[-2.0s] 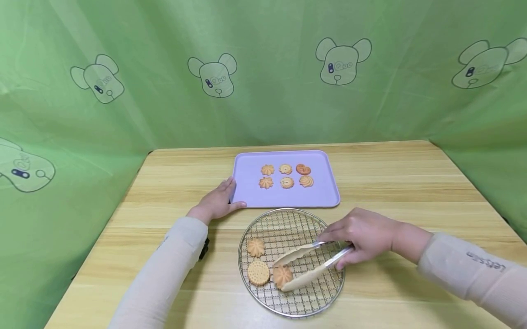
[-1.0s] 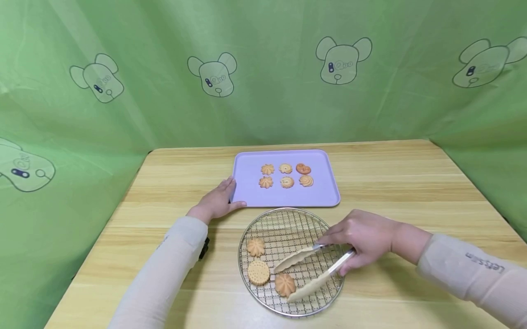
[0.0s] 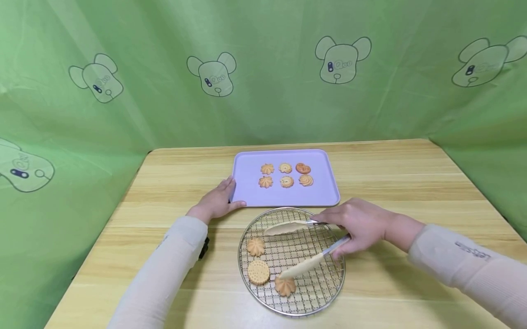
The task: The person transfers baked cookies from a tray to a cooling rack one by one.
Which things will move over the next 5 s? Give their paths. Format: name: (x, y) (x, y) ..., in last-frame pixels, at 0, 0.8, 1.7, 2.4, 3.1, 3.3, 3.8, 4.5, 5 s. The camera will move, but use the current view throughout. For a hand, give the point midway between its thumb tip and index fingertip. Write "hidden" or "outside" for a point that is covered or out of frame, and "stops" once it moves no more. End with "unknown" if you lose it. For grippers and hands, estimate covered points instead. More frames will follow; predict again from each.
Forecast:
metal tongs with cream tips: (319, 257) (306, 244) (287, 215) (282, 199) (282, 194) (281, 193) (282, 192) (285, 192) (293, 197)
right hand: (334, 235) (322, 223) (308, 201) (304, 191) (304, 190) (304, 191) (303, 190) (307, 188) (315, 191)

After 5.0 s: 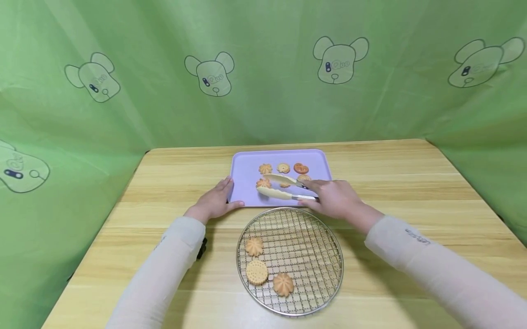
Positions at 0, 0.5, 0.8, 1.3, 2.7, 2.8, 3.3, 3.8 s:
metal tongs with cream tips: (291, 196) (302, 203) (307, 210) (315, 221) (316, 251) (316, 251) (317, 252) (313, 237)
small orange flower-shaped cookie: (263, 185) (271, 193) (275, 200) (279, 217) (280, 255) stops
right hand: (313, 191) (325, 197) (331, 202) (338, 213) (336, 237) (336, 237) (335, 237) (331, 222)

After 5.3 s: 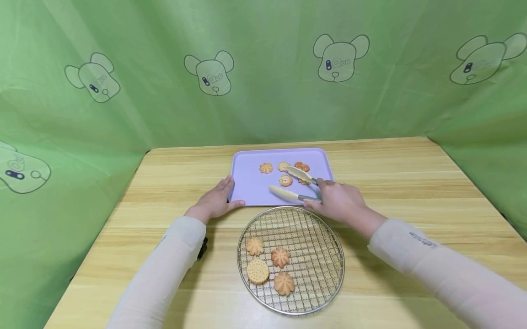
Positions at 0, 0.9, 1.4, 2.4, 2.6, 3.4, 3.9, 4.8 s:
metal tongs with cream tips: (299, 197) (298, 192) (298, 192) (302, 197) (302, 203) (299, 223) (297, 230) (297, 232)
smiley face cookie: (286, 181) (286, 181) (285, 181) (281, 185) (278, 191) (270, 216) (268, 223) (268, 228)
right hand: (324, 190) (322, 191) (323, 194) (325, 194) (325, 198) (320, 216) stops

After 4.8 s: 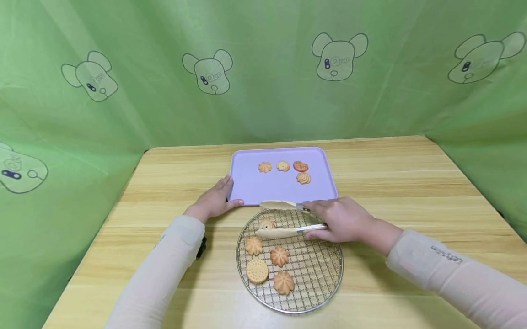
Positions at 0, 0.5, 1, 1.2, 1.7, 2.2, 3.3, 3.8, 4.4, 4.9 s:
metal tongs with cream tips: (296, 231) (296, 229) (298, 217) (300, 211) (307, 202) (314, 198) (319, 193) (319, 193) (323, 189) (320, 202)
round swirl cookie: (304, 178) (304, 178) (304, 178) (304, 178) (304, 178) (304, 178) (304, 178) (303, 177) (303, 174) (295, 185)
right hand: (316, 217) (318, 212) (322, 203) (325, 198) (335, 191) (342, 192) (343, 195) (344, 195) (346, 190) (345, 199)

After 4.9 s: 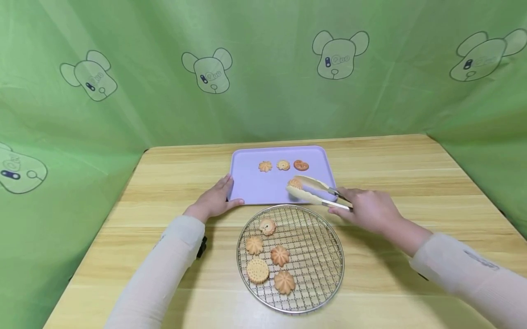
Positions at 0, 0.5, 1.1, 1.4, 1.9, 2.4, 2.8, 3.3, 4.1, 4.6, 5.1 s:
metal tongs with cream tips: (321, 201) (319, 218) (319, 233) (319, 238) (319, 240) (316, 235) (308, 222) (303, 206) (314, 184) (317, 181) (317, 180)
round swirl cookie: (296, 185) (289, 203) (285, 223) (284, 230) (283, 233) stops
right hand: (346, 198) (343, 214) (342, 225) (341, 229) (340, 229) (337, 220) (330, 208) (328, 193) (340, 179) stops

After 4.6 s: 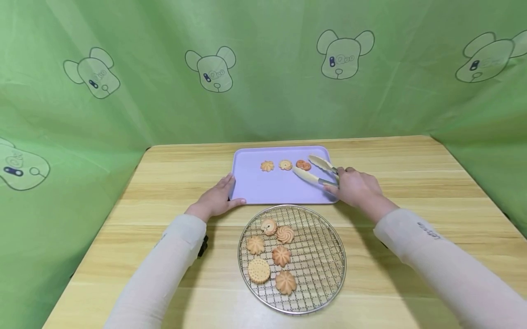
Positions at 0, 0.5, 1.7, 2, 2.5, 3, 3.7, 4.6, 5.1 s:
metal tongs with cream tips: (319, 181) (320, 180) (329, 175) (333, 176) (339, 189) (346, 207) (351, 227) (357, 260) (359, 268)
brown pretzel-shaped cookie: (304, 165) (304, 165) (307, 160) (307, 160) (308, 173) (306, 194) (306, 220) (310, 264) (314, 276)
right hand: (343, 178) (344, 181) (351, 175) (356, 175) (365, 188) (370, 204) (372, 220) (375, 244) (376, 251)

